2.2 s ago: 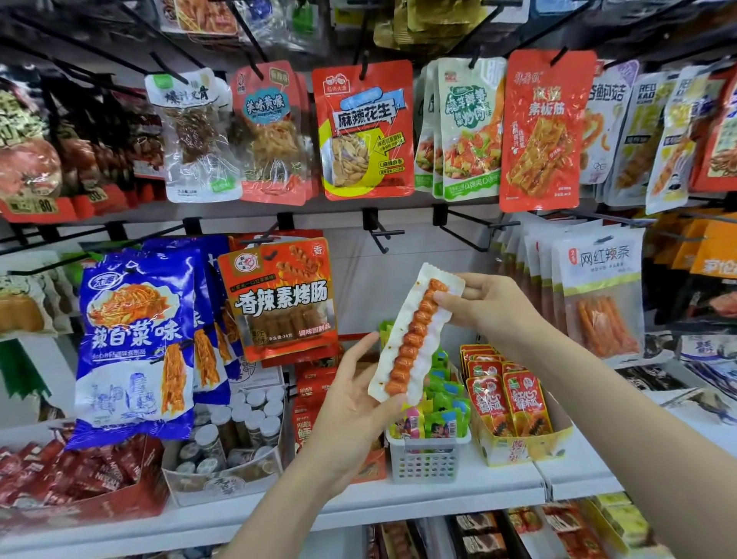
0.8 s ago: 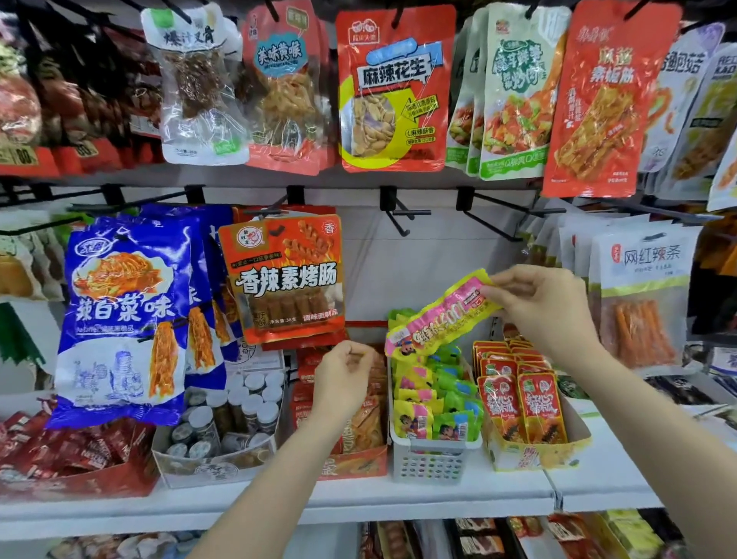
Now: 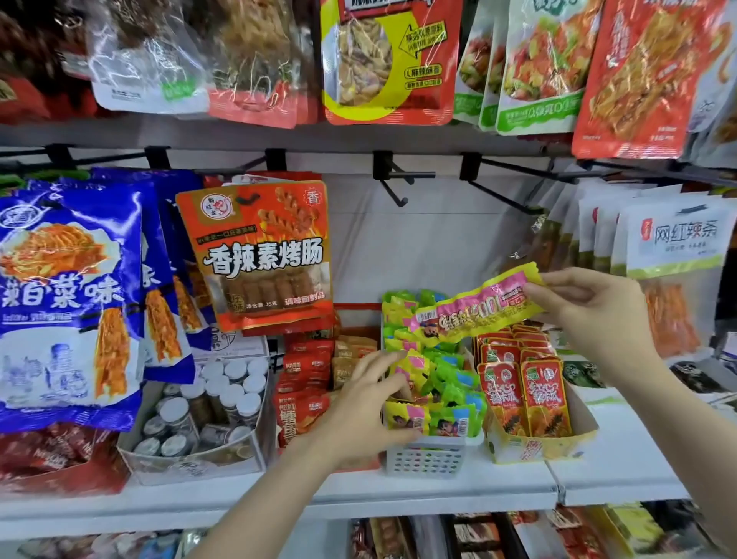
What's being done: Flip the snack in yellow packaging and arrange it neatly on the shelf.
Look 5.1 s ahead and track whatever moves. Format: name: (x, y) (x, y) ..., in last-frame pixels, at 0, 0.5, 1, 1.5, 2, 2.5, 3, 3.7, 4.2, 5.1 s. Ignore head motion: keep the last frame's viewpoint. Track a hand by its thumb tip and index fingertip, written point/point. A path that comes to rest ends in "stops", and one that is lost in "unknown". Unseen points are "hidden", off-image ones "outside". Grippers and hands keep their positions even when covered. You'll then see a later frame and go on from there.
yellow sausage snack packet: (476, 307) (442, 331) (416, 356) (403, 385) (408, 372) hidden hidden hidden hidden hidden
yellow sausage snack packet: hidden hidden hidden hidden hidden (417, 368) (494, 291) (447, 315) (417, 308) (441, 319)
left hand: (421, 430)/(406, 401) (411, 438)/(412, 403) (409, 431)/(413, 395) (415, 427)/(403, 369) (425, 413)/(398, 340) (423, 414)/(407, 376) (420, 379)/(397, 341) (389, 373)/(422, 418) (369, 349)/(425, 356) (414, 406)/(392, 335)
right hand: (521, 286)/(530, 278) (472, 296)/(477, 289) (422, 333)/(424, 326) (406, 372)/(398, 371) (425, 348)/(420, 344) (413, 341)/(416, 335) (509, 241)/(514, 239) (492, 229)/(489, 218) (477, 229)/(463, 222) (479, 244)/(459, 262)

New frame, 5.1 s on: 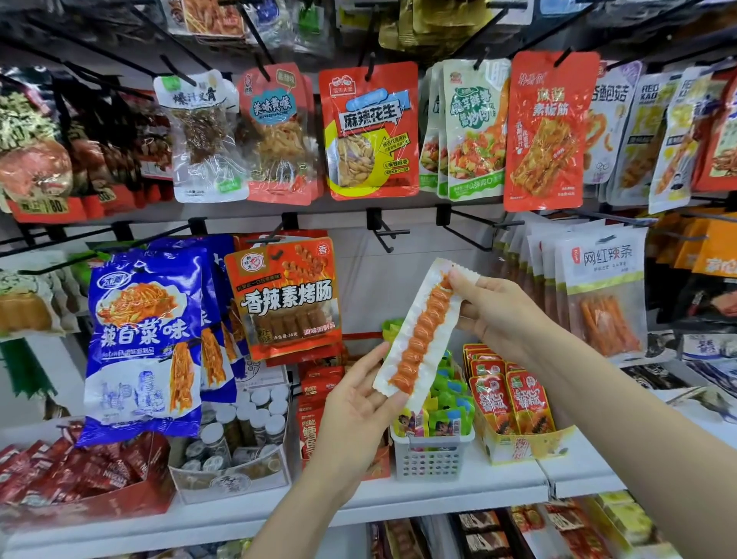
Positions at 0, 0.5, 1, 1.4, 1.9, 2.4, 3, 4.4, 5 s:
yellow sausage snack packet: (424, 332) (425, 340) (412, 346) (449, 307) (423, 337) (408, 379) (406, 379) hidden hidden
yellow sausage snack packet: hidden hidden hidden hidden hidden hidden hidden (415, 352) (425, 337)
left hand: (409, 397)/(390, 347) (409, 375)/(420, 368) (377, 373)/(378, 372) (388, 377)/(381, 365) (431, 412)/(416, 389) (429, 411)/(414, 392) (422, 402)/(412, 387) (419, 376)/(423, 381) (416, 384)/(399, 395)
right hand: (446, 276)/(434, 290) (454, 265)/(431, 281) (445, 303)/(447, 295) (470, 291)/(470, 284) (448, 312)/(447, 308) (411, 379)/(408, 362) (415, 365)/(412, 357) (417, 329)/(424, 325) (435, 315)/(437, 309)

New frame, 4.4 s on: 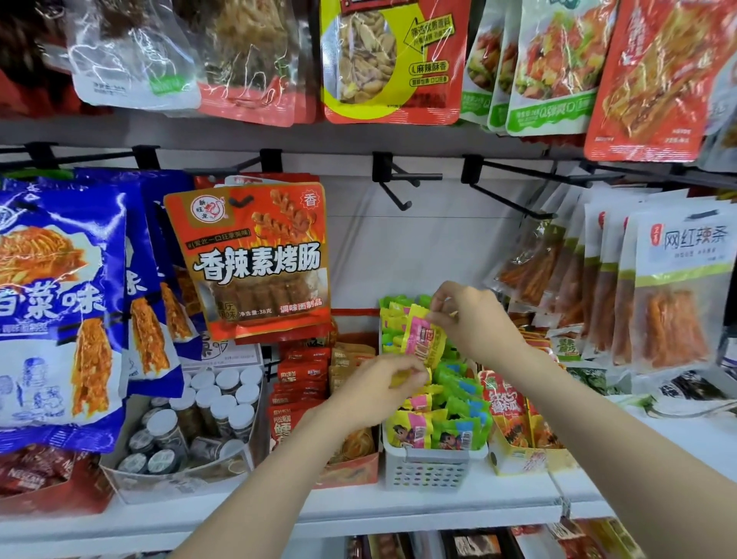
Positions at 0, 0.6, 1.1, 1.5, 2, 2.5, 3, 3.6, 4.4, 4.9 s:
yellow sausage snack packet: (421, 343) (436, 326) (451, 307) (448, 326) (453, 329) (438, 334) (446, 330) (472, 290) (417, 350) (401, 381)
left hand: (425, 374)/(428, 379) (420, 383)/(397, 395) (412, 370)/(420, 363) (399, 379)/(419, 392) (418, 391)/(417, 352) (420, 416)/(407, 360) (423, 375)/(434, 360) (369, 357)/(363, 336) (432, 409)/(409, 377) (430, 410)/(408, 391)
right hand: (426, 314)/(436, 311) (453, 300)/(455, 291) (494, 244)/(488, 236) (503, 253)/(492, 246) (513, 230)/(466, 243) (470, 275)/(457, 267) (474, 265)/(450, 263) (493, 277)/(490, 263) (419, 333)/(426, 324) (400, 367)/(401, 365)

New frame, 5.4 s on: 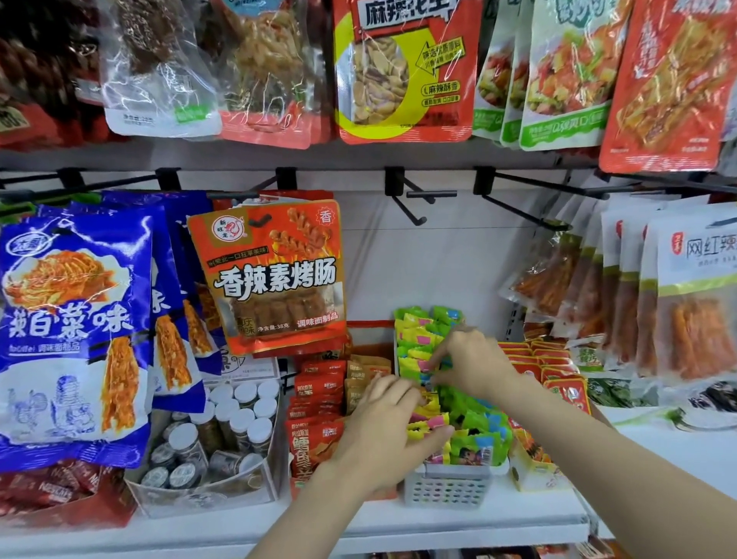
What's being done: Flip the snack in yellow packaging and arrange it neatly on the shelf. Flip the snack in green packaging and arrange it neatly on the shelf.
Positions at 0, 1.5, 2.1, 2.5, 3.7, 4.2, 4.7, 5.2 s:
green sausage snack packet: hidden (467, 343) (462, 348) (454, 359) (496, 298) (493, 314) (442, 355) (426, 380)
left hand: (450, 422)/(425, 399) (415, 401)/(430, 406) (439, 436)/(437, 390) (431, 447)/(417, 377) (407, 389)/(389, 357) (460, 420)/(431, 366) (456, 428)/(423, 388) (454, 431)/(426, 387)
right hand: (425, 380)/(423, 366) (519, 270)/(510, 265) (503, 243)/(468, 258) (484, 288)/(486, 275) (526, 285)/(520, 277) (523, 298)/(516, 291) (461, 327)/(482, 338) (418, 370)/(419, 357)

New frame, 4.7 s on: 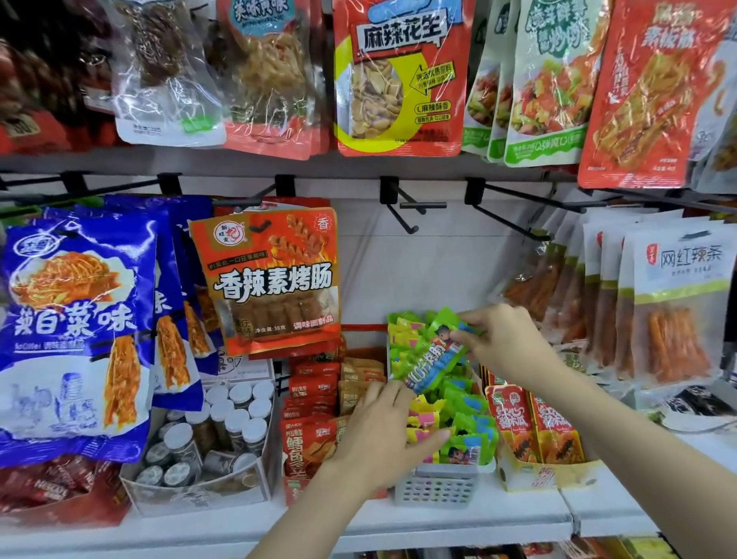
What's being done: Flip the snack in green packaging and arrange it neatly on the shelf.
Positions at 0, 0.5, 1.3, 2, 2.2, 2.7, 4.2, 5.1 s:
green sausage snack packet: (433, 357) (417, 382) hidden hidden hidden hidden hidden hidden
yellow sausage snack packet: hidden hidden hidden (458, 347) (457, 360) (435, 340) (437, 364) (473, 320)
left hand: (445, 428)/(414, 390) (443, 430)/(417, 389) (440, 429)/(420, 396) (436, 399)/(447, 390) (418, 412)/(439, 421) (368, 383)/(433, 392) (402, 412)/(388, 371) (430, 399)/(411, 387)
right hand: (451, 331)/(471, 341) (410, 372)/(411, 360) (406, 374)/(409, 365) (494, 272)/(497, 277) (495, 281)/(499, 288) (497, 272)/(501, 276) (477, 315)/(472, 294) (506, 302)/(513, 287)

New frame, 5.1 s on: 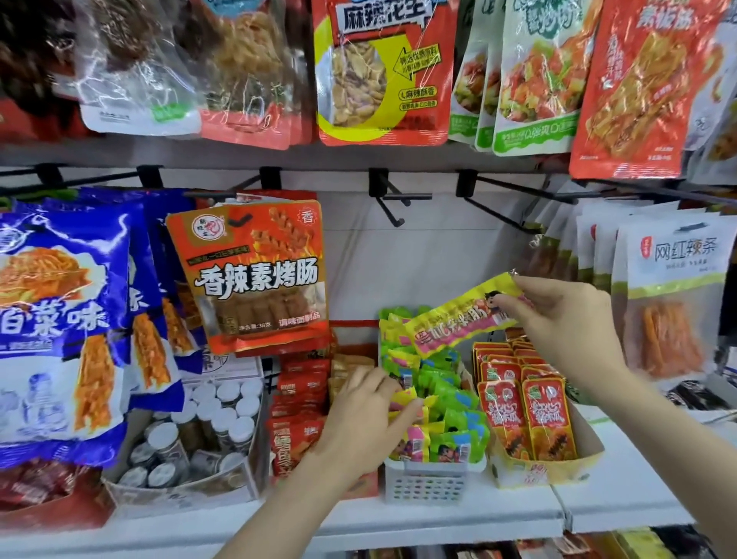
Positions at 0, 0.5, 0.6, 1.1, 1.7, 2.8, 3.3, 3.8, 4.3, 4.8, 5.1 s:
yellow sausage snack packet: (463, 316) (437, 332) (423, 346) (403, 374) hidden hidden hidden hidden hidden hidden hidden
yellow sausage snack packet: hidden hidden hidden hidden hidden (431, 339) (414, 337) (415, 360) (405, 361) (412, 358) (412, 332)
left hand: (419, 397)/(401, 384) (423, 405)/(404, 393) (421, 409)/(403, 395) (419, 411)/(402, 396) (421, 410)/(405, 397) (379, 402)/(368, 421) (333, 374)/(402, 377) (407, 440)/(381, 374) (346, 388)/(410, 392) (384, 412)/(371, 373) (375, 367)/(365, 338)
right hand: (497, 297)/(504, 282) (466, 311)/(470, 300) (443, 325)/(446, 312) (404, 364)/(403, 350) (405, 364)/(407, 350) (481, 271)/(486, 269) (474, 276)/(474, 274) (461, 291)/(437, 306) (458, 293)/(430, 291) (448, 303)/(436, 317) (448, 295)/(443, 292)

